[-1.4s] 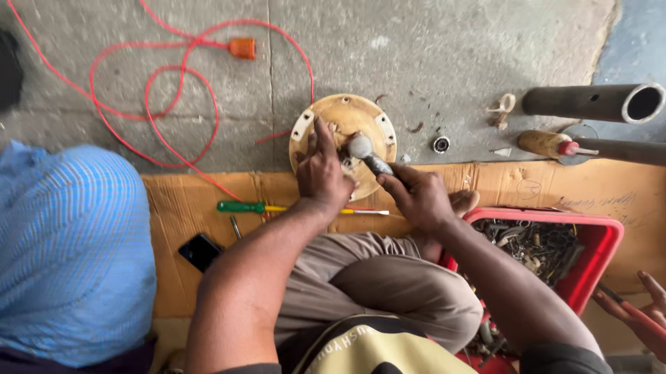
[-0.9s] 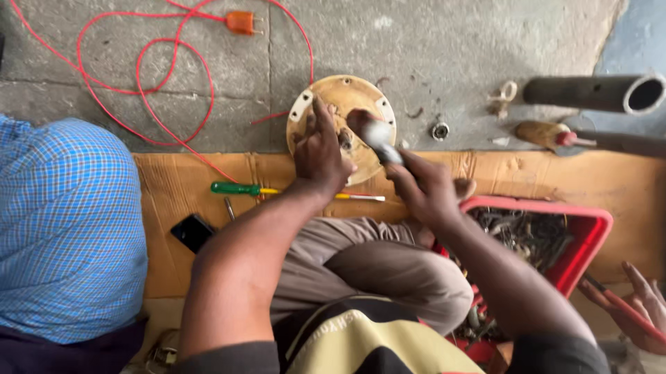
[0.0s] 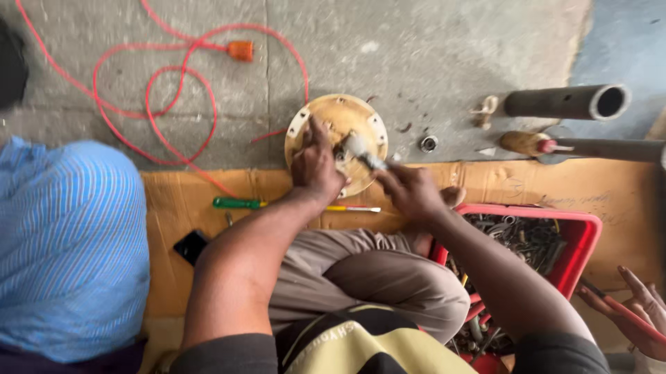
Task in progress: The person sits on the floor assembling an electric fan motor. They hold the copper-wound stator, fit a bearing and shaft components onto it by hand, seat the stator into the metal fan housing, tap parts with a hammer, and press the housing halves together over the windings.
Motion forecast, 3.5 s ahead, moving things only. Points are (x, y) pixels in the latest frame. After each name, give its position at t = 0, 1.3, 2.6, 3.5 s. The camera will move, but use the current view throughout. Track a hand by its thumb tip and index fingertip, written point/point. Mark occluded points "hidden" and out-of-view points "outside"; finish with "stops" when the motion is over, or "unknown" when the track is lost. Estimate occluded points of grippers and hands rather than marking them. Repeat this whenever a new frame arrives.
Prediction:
round cream fan motor housing with shaft: (336, 144) (345, 143) (389, 153) (385, 152)
metal hammer with dark handle: (369, 159) (497, 315) (503, 322) (503, 322)
left hand: (349, 177)/(309, 111) (333, 138)/(321, 124) (388, 177)/(364, 147) (383, 179)/(357, 148)
right hand: (380, 170)/(381, 165) (483, 303)/(498, 318) (418, 188)/(411, 196) (406, 189)/(390, 202)

